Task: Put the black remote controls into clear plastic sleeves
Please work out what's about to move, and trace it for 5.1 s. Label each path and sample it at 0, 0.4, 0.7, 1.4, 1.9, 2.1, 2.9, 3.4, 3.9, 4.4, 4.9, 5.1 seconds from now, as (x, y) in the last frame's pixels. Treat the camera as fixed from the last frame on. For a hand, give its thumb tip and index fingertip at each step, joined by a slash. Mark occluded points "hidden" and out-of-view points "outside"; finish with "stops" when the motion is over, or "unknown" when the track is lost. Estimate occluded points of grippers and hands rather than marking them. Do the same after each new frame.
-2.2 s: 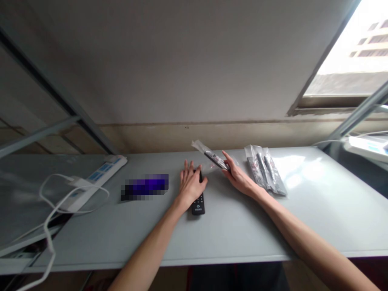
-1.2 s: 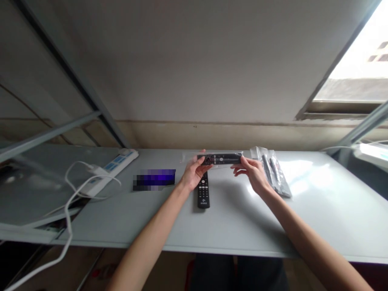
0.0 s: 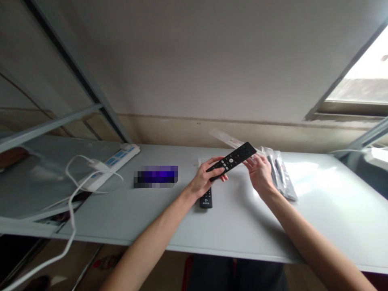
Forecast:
black remote control: (231, 161) (221, 162) (236, 180) (224, 180) (219, 185) stops
clear plastic sleeve: (235, 143) (243, 151) (243, 153) (244, 154) (237, 156) (237, 156) (228, 155) (224, 159) stops
left hand: (225, 169)/(226, 159) (225, 170)/(217, 148) (234, 184)/(242, 168) (225, 181)/(230, 175) (222, 179)/(225, 180) (226, 183)/(232, 181) (217, 170)/(226, 166) (199, 160)/(202, 159) (197, 163)/(202, 161) (195, 164)/(200, 155) (197, 162)/(200, 159) (197, 163)/(201, 158)
right hand: (253, 154)/(259, 156) (256, 157)/(263, 160) (260, 156)/(266, 158) (256, 156)/(261, 158) (251, 158)/(256, 158) (253, 158)/(256, 156) (244, 155)/(249, 152) (243, 156)/(250, 148) (243, 160)/(243, 147) (227, 168)/(220, 163) (230, 165)/(225, 157) (232, 166)/(228, 159)

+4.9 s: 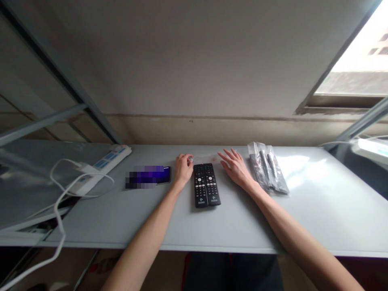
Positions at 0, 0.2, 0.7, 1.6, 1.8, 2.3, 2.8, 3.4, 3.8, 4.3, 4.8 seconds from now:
black remote control: (258, 168) (258, 168) (256, 168) (252, 168) (255, 168) (259, 162) (209, 159) (218, 159) (213, 150) (211, 142) (206, 152)
clear plastic sleeve: (257, 164) (257, 164) (255, 164) (251, 164) (253, 164) (257, 156) (203, 152) (212, 159) (208, 152) (211, 141) (241, 133)
left hand: (190, 161)/(193, 158) (189, 161)/(193, 157) (193, 160)/(198, 153) (192, 159)/(197, 153) (193, 159)/(198, 153) (192, 158)/(198, 153) (204, 153)/(211, 154) (205, 159)/(204, 148) (199, 155)/(196, 153) (197, 154)/(197, 151) (199, 152)/(197, 155)
right hand: (222, 162)/(218, 154) (225, 163)/(221, 156) (239, 159)/(238, 146) (254, 172)/(251, 164) (256, 172)/(252, 162) (261, 168)/(257, 158) (221, 176)/(213, 165) (237, 155)/(229, 156) (230, 137)/(224, 142) (221, 113)/(223, 122) (284, 107)/(273, 112)

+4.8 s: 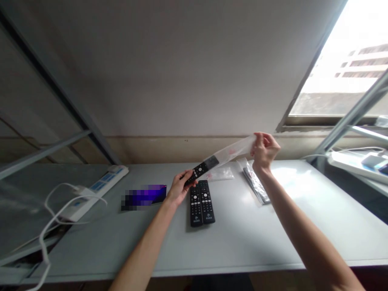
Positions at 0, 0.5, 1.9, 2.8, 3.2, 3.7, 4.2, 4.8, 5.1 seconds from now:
black remote control: (201, 171) (220, 184) (218, 201) stops
clear plastic sleeve: (230, 152) (212, 168) (211, 166) (211, 175) stops
left hand: (194, 171)/(193, 173) (212, 183)/(215, 179) (217, 200)/(223, 193) (198, 178)/(198, 174) (194, 177)/(195, 173) (188, 177)/(192, 172) (190, 178)/(194, 173) stops
right hand: (262, 131)/(255, 134) (231, 171)/(235, 164) (234, 170)/(237, 164) (225, 172)/(233, 157) (227, 175)/(224, 162) (226, 174)/(224, 169) (230, 172)/(228, 165) (228, 174)/(224, 173) (230, 172)/(228, 168)

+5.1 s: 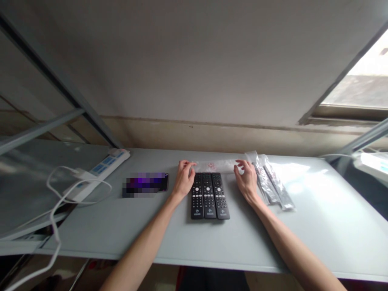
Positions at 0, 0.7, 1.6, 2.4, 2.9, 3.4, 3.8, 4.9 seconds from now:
black remote control: (264, 184) (264, 184) (264, 184) (264, 184) (264, 184) (264, 184) (265, 183) (238, 175)
clear plastic sleeve: (262, 179) (262, 179) (262, 179) (262, 179) (262, 179) (262, 179) (263, 178) (233, 168)
left hand: (192, 169)/(197, 166) (193, 169)/(198, 164) (192, 173)/(202, 172) (202, 172)/(204, 174) (200, 172)/(203, 173) (199, 171)/(201, 175) (198, 171)/(200, 174) (204, 173)/(201, 167)
right hand: (236, 167)/(235, 162) (238, 163)/(241, 161) (227, 177)/(215, 173) (227, 175)/(217, 173) (228, 174)/(219, 172) (232, 173)/(226, 175) (249, 174)/(241, 167) (237, 177)/(239, 168)

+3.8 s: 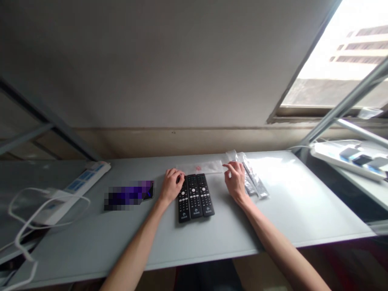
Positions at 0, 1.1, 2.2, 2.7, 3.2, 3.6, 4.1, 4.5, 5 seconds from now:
black remote control: (244, 178) (220, 173) (194, 169) (195, 170) (180, 167) (171, 174) (167, 171) (171, 172) (171, 171)
clear plastic sleeve: (242, 174) (214, 168) (189, 169) (191, 171) (214, 144) (201, 164) (203, 169) (203, 168) (199, 168)
left hand: (183, 174)/(186, 177) (187, 176)/(185, 170) (177, 168)/(180, 168) (177, 169)/(178, 167) (173, 165)/(172, 169) (180, 173)/(179, 167) (175, 172)/(171, 168) (179, 173)/(178, 167) (177, 173)/(178, 167)
right hand: (230, 171)/(222, 165) (218, 175)/(218, 167) (214, 169)/(208, 175) (215, 161)/(220, 169) (249, 114)/(247, 123) (222, 163)/(229, 161) (219, 163)/(227, 157) (219, 163)/(220, 159) (216, 169)/(209, 166)

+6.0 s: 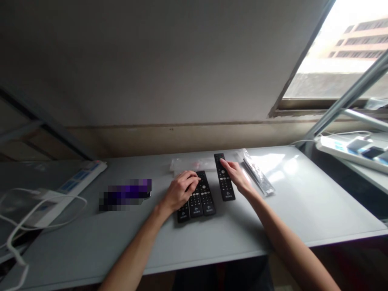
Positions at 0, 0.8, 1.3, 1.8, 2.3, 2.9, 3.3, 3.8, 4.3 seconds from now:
black remote control: (224, 177) (218, 194) stops
left hand: (198, 182)/(203, 183) (205, 198)/(208, 183) (184, 172)/(187, 164) (182, 171)/(185, 170) (180, 173)/(184, 178) (180, 171)/(182, 167) (180, 170)/(181, 165) (196, 181)/(199, 171) (193, 177)/(196, 176)
right hand: (219, 160)/(227, 172) (208, 177)/(223, 189) (223, 164)/(219, 163) (222, 164)/(219, 158) (218, 165)/(215, 168) (220, 165)/(216, 161) (218, 167)/(214, 161) (210, 173)/(212, 161) (233, 158)/(232, 148)

